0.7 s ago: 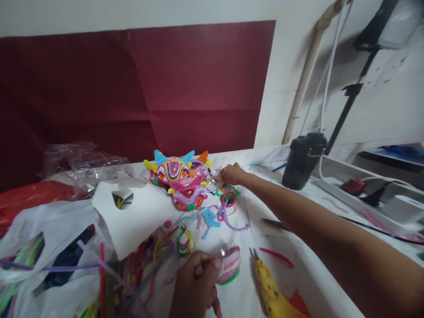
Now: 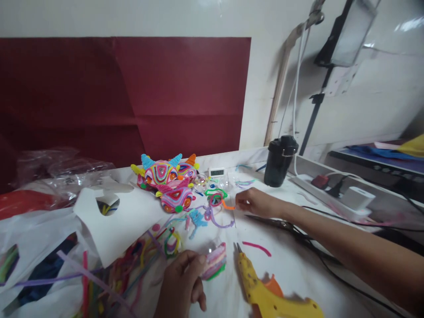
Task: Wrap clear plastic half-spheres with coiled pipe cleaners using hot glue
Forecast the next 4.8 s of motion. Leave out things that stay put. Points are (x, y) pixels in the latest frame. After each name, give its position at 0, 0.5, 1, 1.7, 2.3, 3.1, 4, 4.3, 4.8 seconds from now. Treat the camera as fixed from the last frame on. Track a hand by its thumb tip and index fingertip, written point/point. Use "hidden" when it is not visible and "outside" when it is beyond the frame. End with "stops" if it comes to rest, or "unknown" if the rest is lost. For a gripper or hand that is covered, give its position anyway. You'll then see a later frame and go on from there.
yellow hot glue gun: (260, 293) (260, 293) (260, 293) (260, 293) (260, 293) (260, 293) (260, 293) (264, 298) (276, 310)
orange pipe cleaner piece: (227, 206) (236, 235) stops
short lilac pipe cleaner piece: (244, 183) (244, 183) (242, 183) (240, 206) (222, 245) (227, 257) (235, 243) (237, 258) (227, 248)
right hand: (241, 204)/(239, 211) (256, 203)/(254, 208) (244, 185)/(243, 181) (242, 202)/(241, 202) (228, 261)/(226, 259) (243, 248)/(229, 252) (251, 244)/(244, 250) (285, 301)/(272, 288) outside

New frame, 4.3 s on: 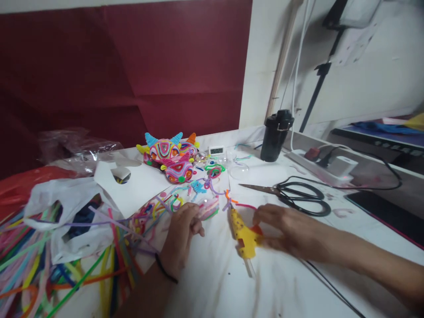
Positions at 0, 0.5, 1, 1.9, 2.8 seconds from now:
yellow hot glue gun: (248, 238) (254, 241) (250, 259) (245, 271) hidden
short lilac pipe cleaner piece: (225, 206) (217, 201) (212, 213) (211, 232) hidden
left hand: (201, 207)/(196, 213) (201, 209)/(201, 213) (206, 210)/(203, 215) (209, 215)/(203, 213) (210, 215)/(205, 212)
right hand: (261, 234)/(252, 228) (269, 251)/(259, 243) (270, 287)/(259, 264) (263, 293)/(266, 288) unknown

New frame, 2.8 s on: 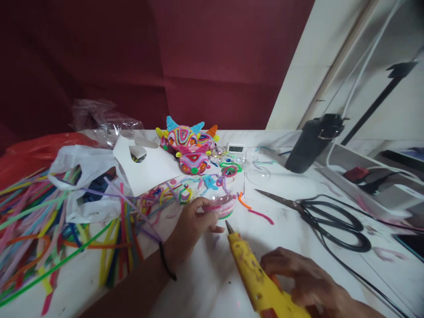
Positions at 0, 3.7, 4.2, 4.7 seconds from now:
clear half-sphere with pipe cleaner stripes: (222, 205) (229, 210) (226, 209) (227, 206)

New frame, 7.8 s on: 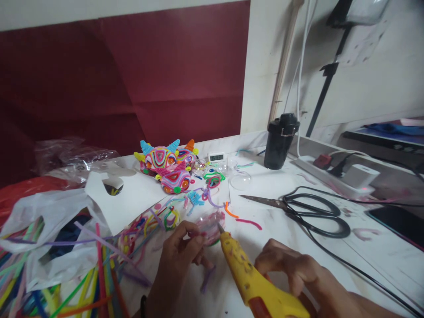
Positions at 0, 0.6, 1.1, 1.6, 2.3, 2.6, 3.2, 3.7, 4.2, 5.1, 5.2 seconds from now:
clear half-sphere with pipe cleaner stripes: (211, 228) (213, 228) (210, 227) (210, 227) (209, 227) (208, 225) (193, 211) (194, 213) (193, 216) (196, 219) (195, 219)
yellow hot glue gun: (256, 287) (257, 286) (258, 285) (262, 274) (261, 275) (261, 277) (245, 281) (249, 287) stops
hot pink pipe cleaner piece: (250, 222) (250, 222) (250, 222) (250, 222) (250, 222) (250, 222) (250, 222) (250, 222) (250, 222) (241, 222) (240, 218)
orange pipe cleaner piece: (229, 212) (229, 212) (229, 212) (229, 212) (229, 212) (229, 212) (229, 212) (229, 212) (226, 205) (244, 220) (243, 221)
left hand: (203, 234)/(200, 238) (209, 239)/(204, 242) (203, 236)/(200, 240) (201, 234)/(198, 239) (200, 234)/(196, 239) (198, 232)/(194, 236) (186, 224)/(182, 224) (190, 225)/(186, 228) (189, 225)/(186, 227) (193, 228)/(190, 233) (193, 228)/(190, 232)

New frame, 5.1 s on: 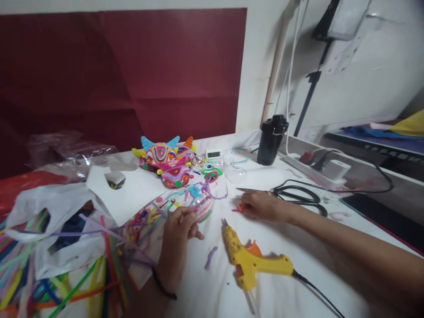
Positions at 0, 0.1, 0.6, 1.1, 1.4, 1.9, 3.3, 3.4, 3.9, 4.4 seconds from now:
clear half-sphere with pipe cleaner stripes: (199, 207) (199, 207) (205, 209) stops
hot pink pipe cleaner piece: (238, 210) (237, 207) (225, 198) (206, 208) (207, 207) (206, 209) (208, 206) stops
right hand: (248, 211)/(248, 216) (245, 206)/(247, 211) (230, 198)/(229, 200) (218, 202)/(214, 207) (219, 204)/(213, 208) (217, 208)/(211, 211) (216, 201)/(219, 206) (217, 201)/(219, 207) (219, 201)/(222, 206) (216, 200)/(219, 206)

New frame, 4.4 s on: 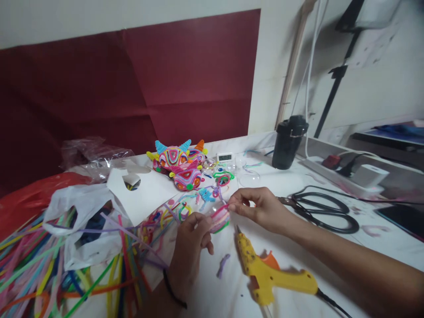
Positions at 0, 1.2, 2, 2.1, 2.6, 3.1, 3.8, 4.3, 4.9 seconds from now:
clear half-sphere with pipe cleaner stripes: (219, 216) (220, 218) (223, 225) (224, 225) (224, 226) (222, 225) (224, 223) (233, 228) (236, 229)
hot pink pipe cleaner piece: (221, 209) (221, 213) (223, 221) (224, 220) (224, 220) (222, 219) (224, 215) (233, 225) (237, 233)
left hand: (213, 218)/(207, 228) (215, 221)/(207, 228) (219, 223)/(209, 229) (218, 223)/(209, 229) (219, 226)/(208, 232) (210, 218)/(204, 227) (213, 221)/(204, 230) (221, 227)/(222, 217) (230, 238)/(233, 234)
right hand: (229, 206)/(232, 211) (226, 215)/(232, 212) (231, 222)/(230, 214) (231, 223)/(230, 215) (230, 223)/(230, 216) (230, 218)/(227, 211) (236, 233)/(227, 213) (248, 233)/(244, 225) (251, 229)/(245, 234)

